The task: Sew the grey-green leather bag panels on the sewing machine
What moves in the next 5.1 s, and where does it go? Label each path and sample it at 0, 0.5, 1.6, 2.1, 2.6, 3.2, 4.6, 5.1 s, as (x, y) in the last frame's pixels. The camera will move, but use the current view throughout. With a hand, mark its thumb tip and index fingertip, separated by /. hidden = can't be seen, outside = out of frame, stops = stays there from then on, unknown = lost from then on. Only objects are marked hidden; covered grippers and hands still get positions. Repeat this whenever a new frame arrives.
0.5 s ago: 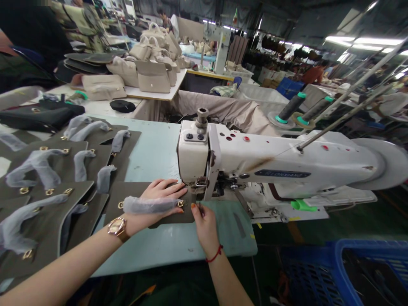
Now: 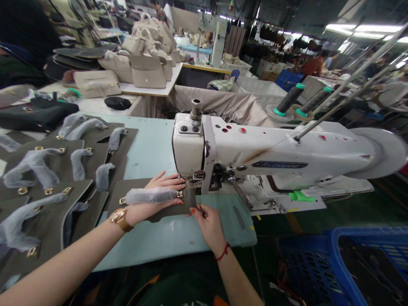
grey-green leather panel with wrapped handle: (151, 198) (151, 197) (152, 194) (158, 187) (165, 181) (165, 189) (166, 206) (166, 210)
small metal thread snips: (202, 211) (204, 208) (202, 207) (202, 198) (201, 197) (201, 195) (206, 207) (195, 197)
right hand: (192, 207)/(189, 216) (193, 206)/(187, 216) (192, 204)/(195, 219) (193, 195)/(196, 210) (192, 189)/(192, 203) (192, 187)/(193, 201) (198, 202)/(193, 209) (188, 191)/(182, 200)

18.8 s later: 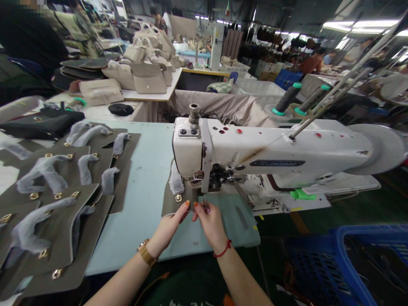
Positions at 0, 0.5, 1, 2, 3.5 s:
grey-green leather panel with wrapped handle: (180, 187) (180, 187) (179, 181) (175, 176) (161, 190)
small metal thread snips: (206, 207) (207, 208) (205, 202) (205, 202) (198, 198)
right hand: (195, 202)/(195, 217) (195, 206)/(194, 217) (195, 197)/(193, 210) (194, 198)/(191, 205) (189, 191)/(185, 197)

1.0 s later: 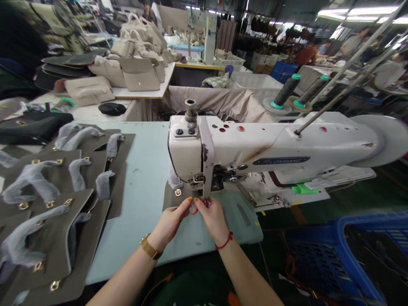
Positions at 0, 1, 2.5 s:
grey-green leather panel with wrapped handle: (178, 183) (174, 177) (159, 192)
left hand: (190, 198)/(193, 205) (189, 187)/(190, 195) (183, 203)/(186, 188)
right hand: (196, 198)/(195, 211) (195, 199)/(192, 206) (190, 193)/(186, 199)

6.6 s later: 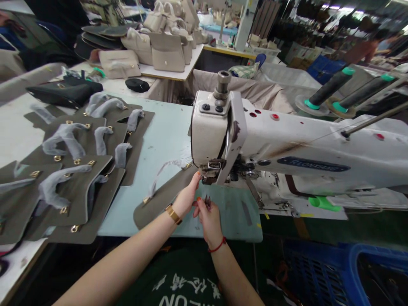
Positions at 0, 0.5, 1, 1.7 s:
grey-green leather panel with wrapped handle: (166, 194) (174, 200) (173, 202) (195, 217)
small metal thread snips: (208, 203) (213, 194) (202, 189) (213, 187)
left hand: (199, 174)/(204, 183) (195, 195)/(198, 197) (199, 175)/(204, 168) (206, 176)/(210, 171)
right hand: (200, 198)/(196, 209) (206, 185)/(200, 192) (196, 181)/(195, 194) (203, 184)/(204, 193)

